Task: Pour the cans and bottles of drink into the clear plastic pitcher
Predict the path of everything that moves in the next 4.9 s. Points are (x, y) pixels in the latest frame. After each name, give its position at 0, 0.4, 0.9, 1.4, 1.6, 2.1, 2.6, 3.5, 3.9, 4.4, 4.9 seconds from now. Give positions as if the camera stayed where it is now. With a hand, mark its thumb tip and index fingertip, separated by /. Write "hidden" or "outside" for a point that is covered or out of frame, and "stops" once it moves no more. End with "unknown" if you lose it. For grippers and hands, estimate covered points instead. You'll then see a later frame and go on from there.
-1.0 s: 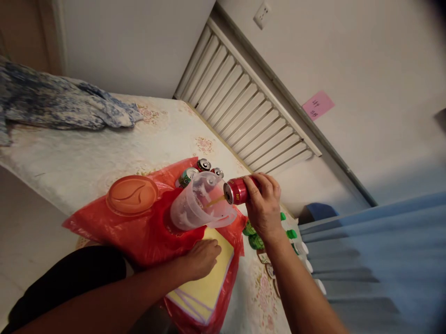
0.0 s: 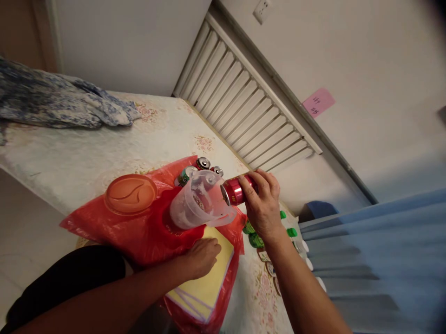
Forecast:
red drink can: (236, 191) (239, 187) (232, 186) (225, 183) stops
small clear bottle with pink label: (305, 282) (305, 282) (305, 282) (305, 282) (305, 282) (305, 282) (314, 290) outside (283, 322) (275, 290) (268, 217)
white bottle cap: (320, 284) (320, 284) (320, 284) (320, 284) (320, 284) (320, 284) (319, 280) (274, 295) (271, 302) (235, 269) (209, 277)
left hand: (213, 259)/(216, 259) (212, 259)/(215, 260) (212, 258)/(215, 259) (212, 257)/(215, 260) (213, 255)/(216, 258) (214, 249)/(216, 251) (214, 249)/(215, 249) (269, 306)/(280, 279) (261, 297)/(259, 284) (234, 261)/(225, 263) (213, 282)/(206, 267)
right hand: (246, 190)/(238, 177) (238, 192)/(245, 174) (224, 189)/(229, 186) (217, 186)/(224, 181) (224, 203)/(234, 195) (294, 290)/(303, 295) (292, 277)/(297, 280) (256, 312)/(266, 290) (247, 301)/(254, 281) (248, 273)/(254, 254) (265, 219)/(263, 197)

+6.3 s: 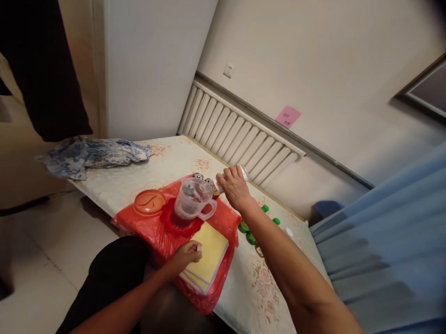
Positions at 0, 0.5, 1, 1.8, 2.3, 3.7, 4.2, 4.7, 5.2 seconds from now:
small clear bottle with pink label: (224, 183) (218, 189) (222, 210) (229, 250) (229, 254) (214, 195) stops
white bottle cap: (199, 248) (199, 248) (208, 230) (223, 244) (230, 244) (219, 186) stops
left hand: (203, 254)/(200, 249) (204, 254)/(201, 247) (208, 236)/(209, 227) (216, 248)/(224, 236) (223, 248)/(229, 234) (203, 249)/(207, 253) (204, 248)/(207, 251) (206, 247)/(207, 249) (206, 247)/(206, 248)
right hand: (222, 180)/(218, 178) (228, 193)/(223, 182) unknown

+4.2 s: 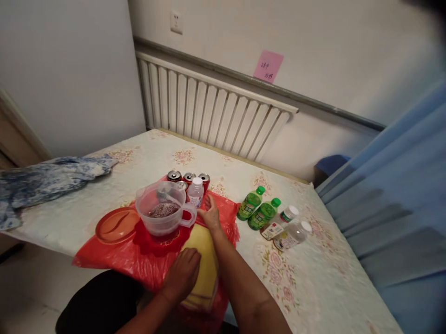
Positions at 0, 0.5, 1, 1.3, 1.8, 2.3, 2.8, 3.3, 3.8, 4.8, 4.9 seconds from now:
small clear bottle with yellow label: (291, 237) (291, 237) (290, 235) (284, 243) (245, 269) (229, 267) (221, 239) (204, 197) (200, 188) (193, 181) (194, 181)
white bottle cap: (306, 227) (306, 227) (305, 224) (298, 233) (246, 263) (221, 269) (182, 252) (177, 274) (177, 275) stops
left hand: (196, 259)/(202, 261) (199, 257)/(201, 257) (200, 256)/(201, 255) (202, 255)/(203, 255) (238, 268)/(249, 248) (224, 262)/(220, 255) (193, 246)/(188, 255) (185, 260)/(186, 264) stops
right hand: (195, 208)/(206, 195) (269, 241)/(276, 237) (287, 235)/(294, 228) (280, 245)/(287, 239) (238, 280)/(242, 256) (222, 280)/(224, 260) (218, 253)/(218, 233) (215, 205)/(205, 188) (208, 190)/(195, 180) (180, 185)/(178, 182) (183, 185)/(180, 182)

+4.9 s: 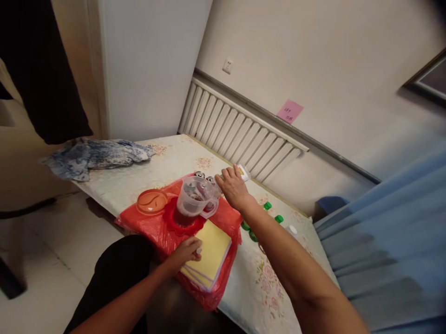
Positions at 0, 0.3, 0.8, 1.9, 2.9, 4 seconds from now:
small clear bottle with yellow label: (227, 181) (226, 187) (229, 222) (228, 247) (233, 203) (227, 196)
white bottle cap: (199, 249) (200, 248) (209, 229) (225, 237) (241, 191) (232, 186)
left hand: (204, 241)/(200, 247) (204, 239)/(201, 244) (211, 232)/(209, 224) (222, 242)/(228, 231) (206, 246)/(209, 248) (207, 245)/(207, 246)
right hand: (221, 181)/(217, 179) (230, 192)/(225, 181) (228, 232)/(228, 218) (223, 261)/(226, 236) (230, 206)/(234, 197) (267, 247)/(275, 246)

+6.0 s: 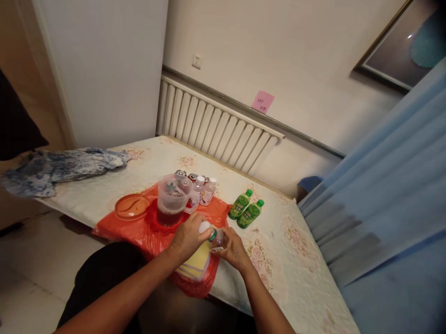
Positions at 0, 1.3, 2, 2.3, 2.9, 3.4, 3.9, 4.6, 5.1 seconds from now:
clear bottle with green neck band: (217, 239) hidden (207, 184) (209, 180) (201, 175) (202, 180) (212, 197) (216, 233) (220, 236)
wide white bottle cap: (204, 228) (185, 233) (184, 238) (184, 239) (184, 240) (183, 239) (186, 227) (198, 223) (204, 228)
left hand: (209, 227)/(205, 227) (191, 235)/(190, 236) (189, 242)/(188, 243) (188, 242)/(188, 243) (189, 243)/(189, 243) (189, 242)/(189, 243) (189, 233)/(192, 226) (199, 228)/(202, 218) (201, 233)/(205, 227)

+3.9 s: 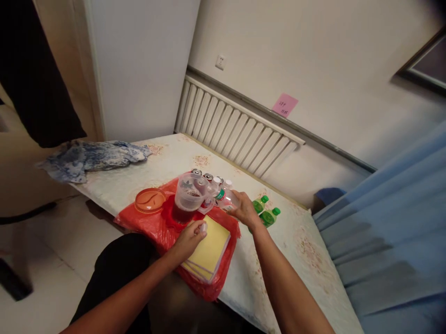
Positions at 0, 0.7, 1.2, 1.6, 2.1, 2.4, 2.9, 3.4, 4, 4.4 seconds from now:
clear bottle with green neck band: (229, 199) (230, 237) (235, 241) (237, 242) (237, 243) (240, 241) (243, 207) (235, 192) stops
wide white bottle cap: (202, 227) (218, 226) (224, 232) (229, 231) (231, 231) (240, 223) (253, 193) (242, 180) stops
left hand: (204, 233)/(206, 226) (215, 230)/(218, 219) (216, 235)/(221, 230) (223, 233)/(227, 225) (225, 234)/(230, 224) (227, 232)/(230, 219) (209, 240)/(211, 241) stops
right hand: (226, 210)/(227, 192) (225, 244)/(230, 224) (230, 247)/(233, 230) (229, 250)/(234, 232) (227, 254)/(234, 233) (231, 251)/(239, 229) (238, 210)/(243, 201) (231, 194)/(235, 187) (230, 194)/(236, 187) (239, 215)/(245, 211)

